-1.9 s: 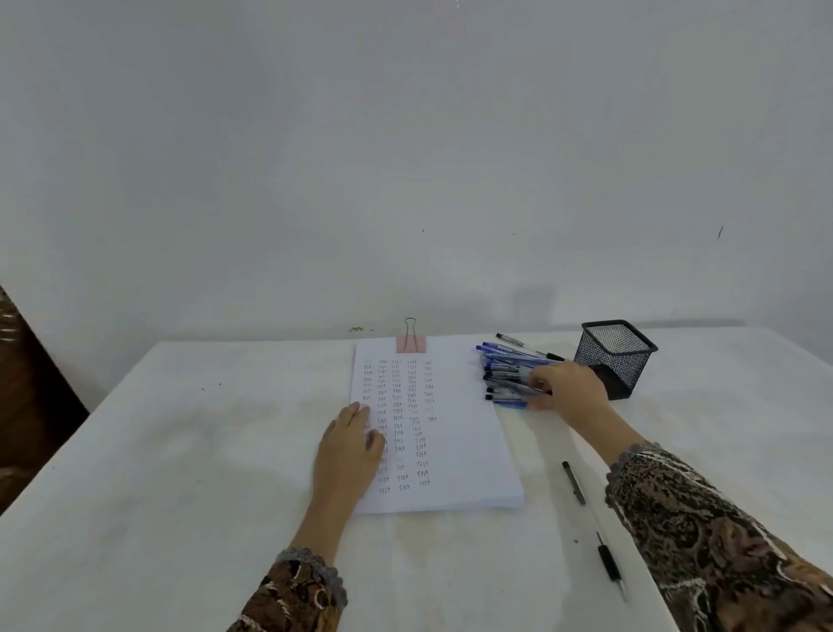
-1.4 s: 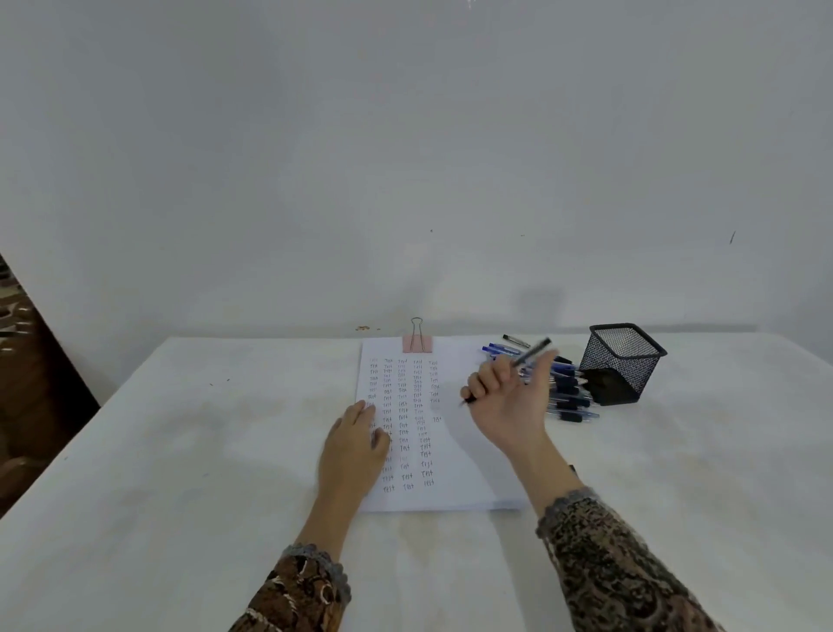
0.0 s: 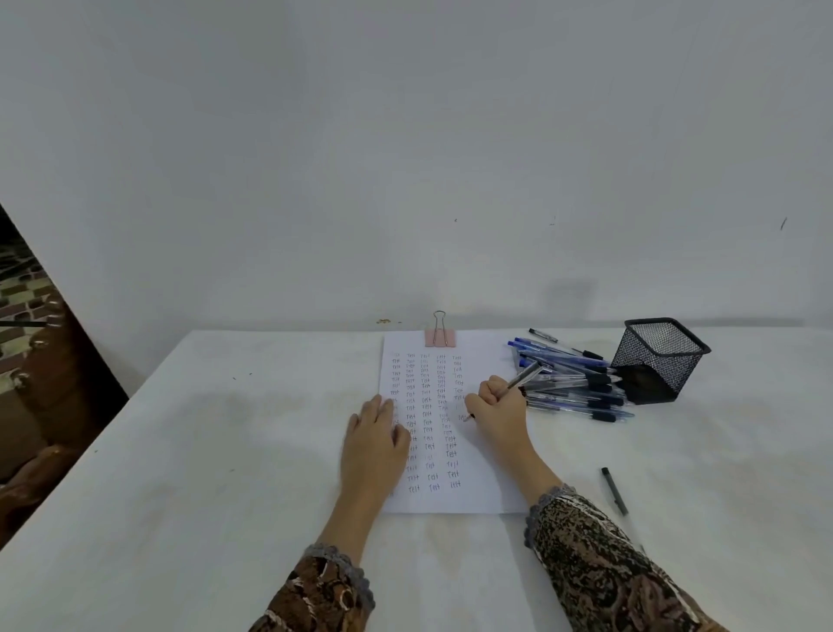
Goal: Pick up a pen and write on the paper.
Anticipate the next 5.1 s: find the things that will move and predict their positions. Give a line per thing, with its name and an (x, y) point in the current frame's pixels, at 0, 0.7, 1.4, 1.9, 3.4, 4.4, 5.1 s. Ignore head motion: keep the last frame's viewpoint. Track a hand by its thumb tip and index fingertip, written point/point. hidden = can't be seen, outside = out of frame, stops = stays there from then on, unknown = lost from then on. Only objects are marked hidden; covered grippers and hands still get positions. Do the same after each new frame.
clear pen with black grip: (505, 388) (500, 388) (497, 388) (497, 391) (561, 414) (627, 525) (627, 525)
clear pen with black grip: hidden hidden hidden hidden (572, 403) (569, 401) (530, 410)
left hand: (395, 417)/(386, 391) (376, 411)/(375, 381) (376, 413)/(373, 383) (376, 414)/(374, 384) (370, 412)/(366, 386) stops
right hand: (475, 407)/(496, 402) (471, 410)/(490, 404) (470, 407)/(489, 406) (474, 408)/(492, 406) (557, 392)/(550, 389) (542, 402)/(544, 390) (585, 378)/(549, 402)

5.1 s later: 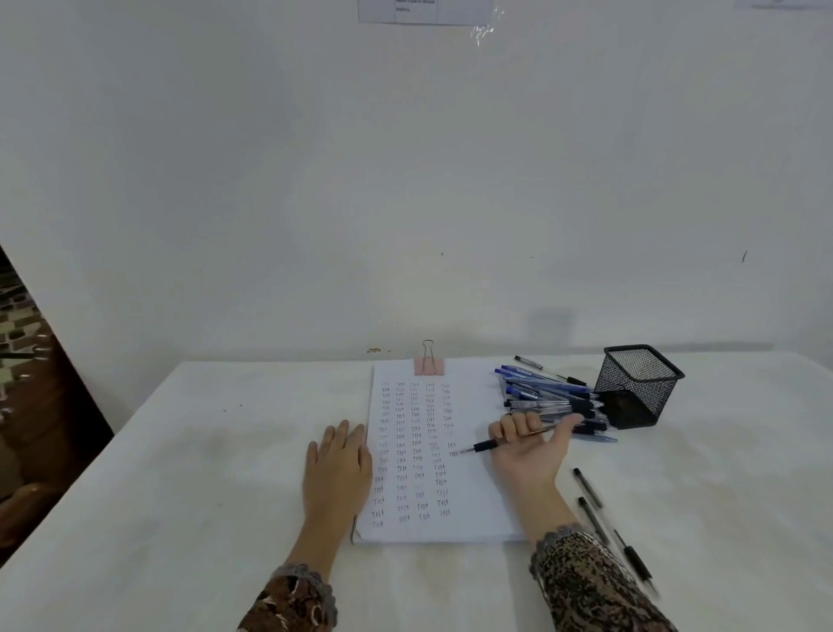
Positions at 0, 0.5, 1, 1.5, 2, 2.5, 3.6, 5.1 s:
clear pen with black grip: (515, 437) (495, 418) (495, 423) (489, 422) (491, 424) (485, 423) (523, 445) (602, 516)
right hand: (567, 405)/(534, 428) (478, 402)/(477, 407) (464, 445)/(483, 437) (460, 445)/(478, 440) (461, 447)/(481, 443) (461, 446)/(481, 444) (542, 424)/(521, 422) (545, 429)/(539, 421)

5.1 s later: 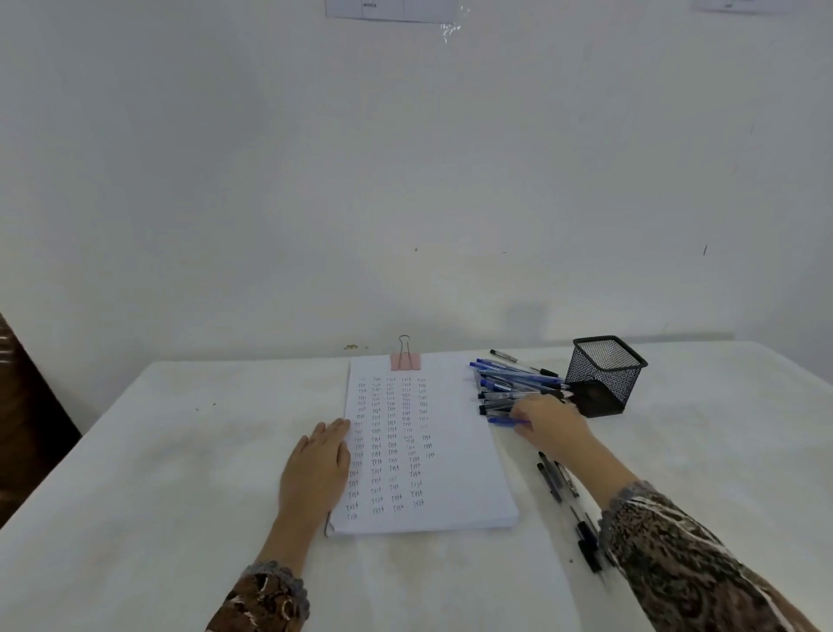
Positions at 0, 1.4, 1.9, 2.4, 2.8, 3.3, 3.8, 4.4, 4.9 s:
blue ballpoint pen: (531, 422) (465, 419) (472, 430) (465, 428) (466, 428) (468, 428) (483, 430) (485, 432) (525, 422)
right hand: (517, 419)/(512, 411) (494, 394)/(454, 401) (442, 442)/(463, 439) (437, 443)/(457, 444) (440, 442)/(460, 443) (443, 441)/(464, 441) (466, 407)/(480, 432) (505, 408)/(499, 406) (534, 402)/(524, 394)

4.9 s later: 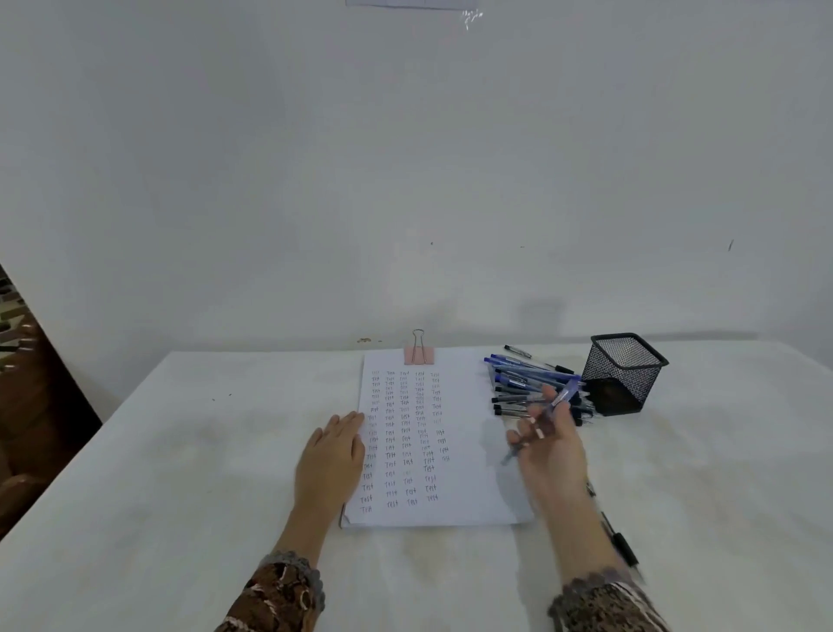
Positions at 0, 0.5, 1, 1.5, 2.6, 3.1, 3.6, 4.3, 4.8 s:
blue ballpoint pen: (543, 420) (604, 509) hidden hidden (604, 514) stops
clear pen with black grip: (539, 414) (539, 414) (539, 418) (555, 382) (497, 452) (494, 429) (496, 427) (480, 433) (481, 432)
right hand: (551, 399)/(541, 391) (584, 479)/(591, 481) (515, 415)/(513, 404) (595, 339)/(559, 378) (544, 424)/(525, 426) (526, 398)/(495, 391) (456, 427)/(463, 424) (452, 453)/(475, 446) (453, 452)/(475, 449)

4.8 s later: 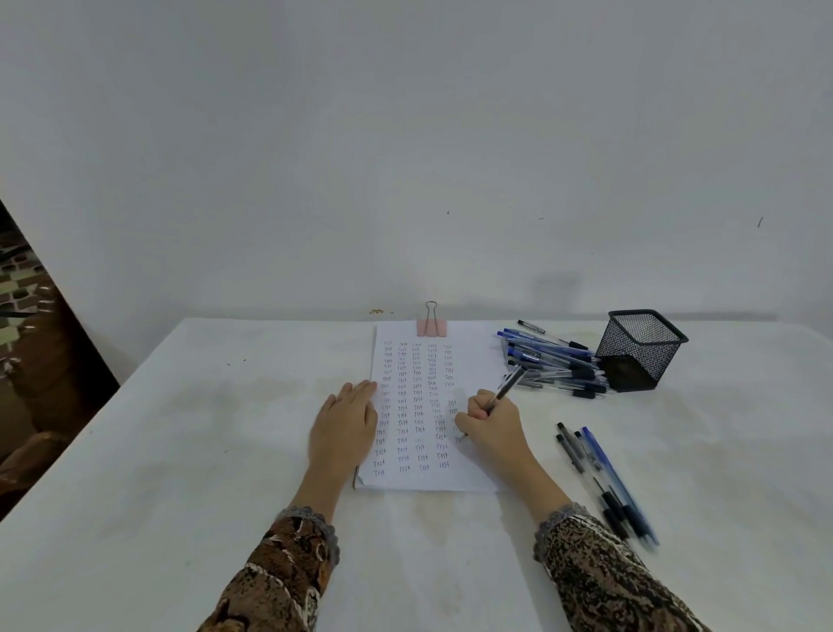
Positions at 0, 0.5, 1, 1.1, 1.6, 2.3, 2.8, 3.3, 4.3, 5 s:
clear pen with black grip: (495, 401) (496, 398) (523, 396) (525, 401) (529, 408) (624, 426) hidden hidden (630, 476) (630, 476)
clear pen with black grip: hidden hidden hidden hidden (551, 384) (551, 384) (551, 384) (550, 376) (511, 402) (507, 414)
right hand: (465, 421)/(488, 418) (469, 419)/(490, 417) (526, 367)/(511, 400) (548, 371)/(512, 386) (542, 389)/(529, 383) (612, 426)/(603, 421) (580, 392)/(564, 383) (536, 369)/(528, 372) (549, 379)/(489, 377) (471, 433)/(499, 426)

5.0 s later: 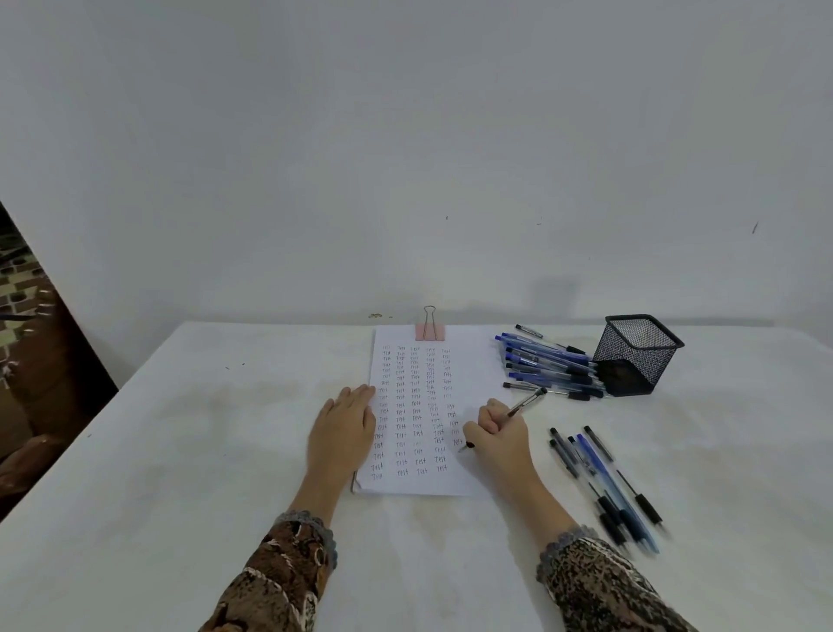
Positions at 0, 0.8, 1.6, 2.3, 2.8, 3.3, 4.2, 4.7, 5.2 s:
clear pen with black grip: (505, 418) (502, 417) (525, 418) (531, 432) (523, 424) (600, 404) (631, 445) (651, 471) (651, 471)
clear pen with black grip: (549, 391) (549, 391) (549, 391) (549, 391) (549, 391) (549, 391) (549, 391) (523, 399) (518, 412)
right hand: (469, 437)/(497, 430) (471, 433)/(495, 433) (490, 404)/(512, 425) (551, 404)/(527, 403) (552, 408)/(539, 395) (589, 387)/(582, 380) (535, 394)/(535, 380) (569, 352)/(532, 398) (541, 390)/(490, 383)

